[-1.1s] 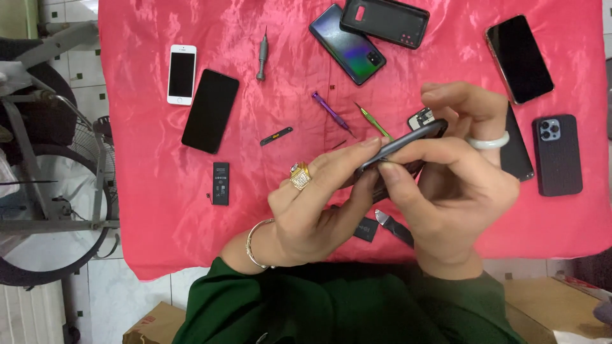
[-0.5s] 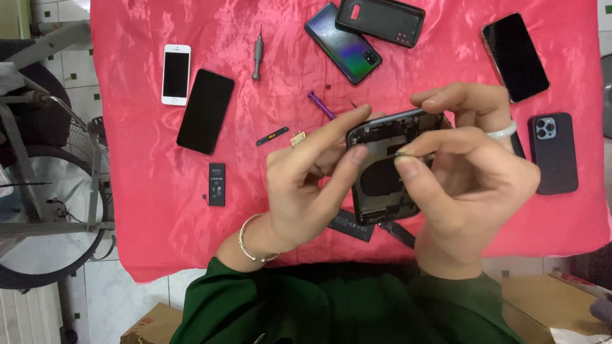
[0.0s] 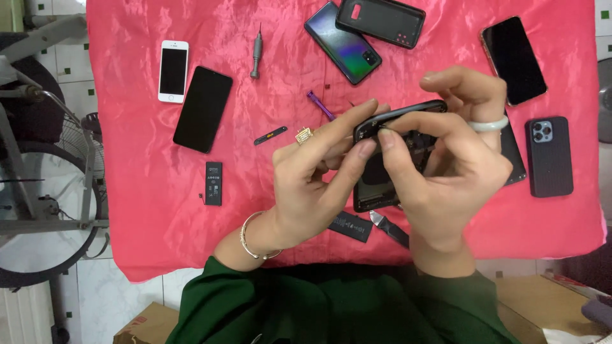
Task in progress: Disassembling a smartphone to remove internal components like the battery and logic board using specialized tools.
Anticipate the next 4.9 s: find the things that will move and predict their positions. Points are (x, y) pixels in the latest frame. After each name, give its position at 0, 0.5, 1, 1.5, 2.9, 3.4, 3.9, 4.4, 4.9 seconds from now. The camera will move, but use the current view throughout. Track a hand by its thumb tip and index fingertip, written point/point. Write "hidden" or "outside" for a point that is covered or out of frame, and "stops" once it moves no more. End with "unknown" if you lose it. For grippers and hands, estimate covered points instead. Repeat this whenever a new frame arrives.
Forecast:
opened smartphone chassis: (394, 158) (393, 174) (402, 150) (401, 153) (379, 150) (325, 194) (294, 188) (280, 176) (281, 167)
left hand: (370, 146)/(368, 106) (365, 142)/(373, 114) (377, 154)/(372, 117) (378, 160)/(376, 123) (359, 136)/(354, 104) (308, 181)/(302, 161) (281, 173)/(279, 153) (272, 161)/(265, 143) (271, 157)/(268, 153)
right hand: (388, 121)/(393, 120) (415, 155)/(422, 149) (390, 126)/(395, 127) (390, 132)/(397, 130) (362, 111)/(369, 115) (305, 166)/(308, 164) (284, 161)/(286, 161) (283, 152)/(282, 154) (337, 153)/(337, 150)

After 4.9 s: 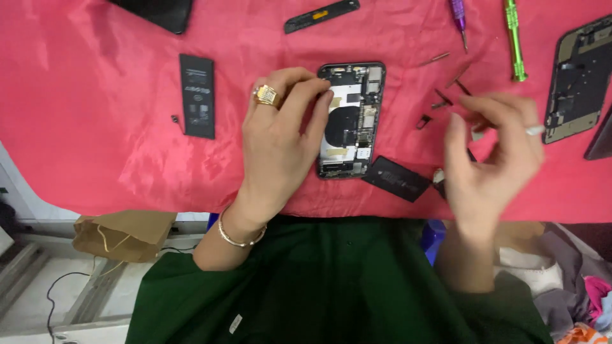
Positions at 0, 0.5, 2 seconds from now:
opened smartphone chassis: (349, 120) (372, 124) (360, 154)
left hand: (326, 91)/(323, 83) (353, 76)/(349, 77) (335, 175)/(336, 175)
right hand: (456, 110)/(459, 104) (472, 160)/(481, 144) (477, 175)/(490, 169)

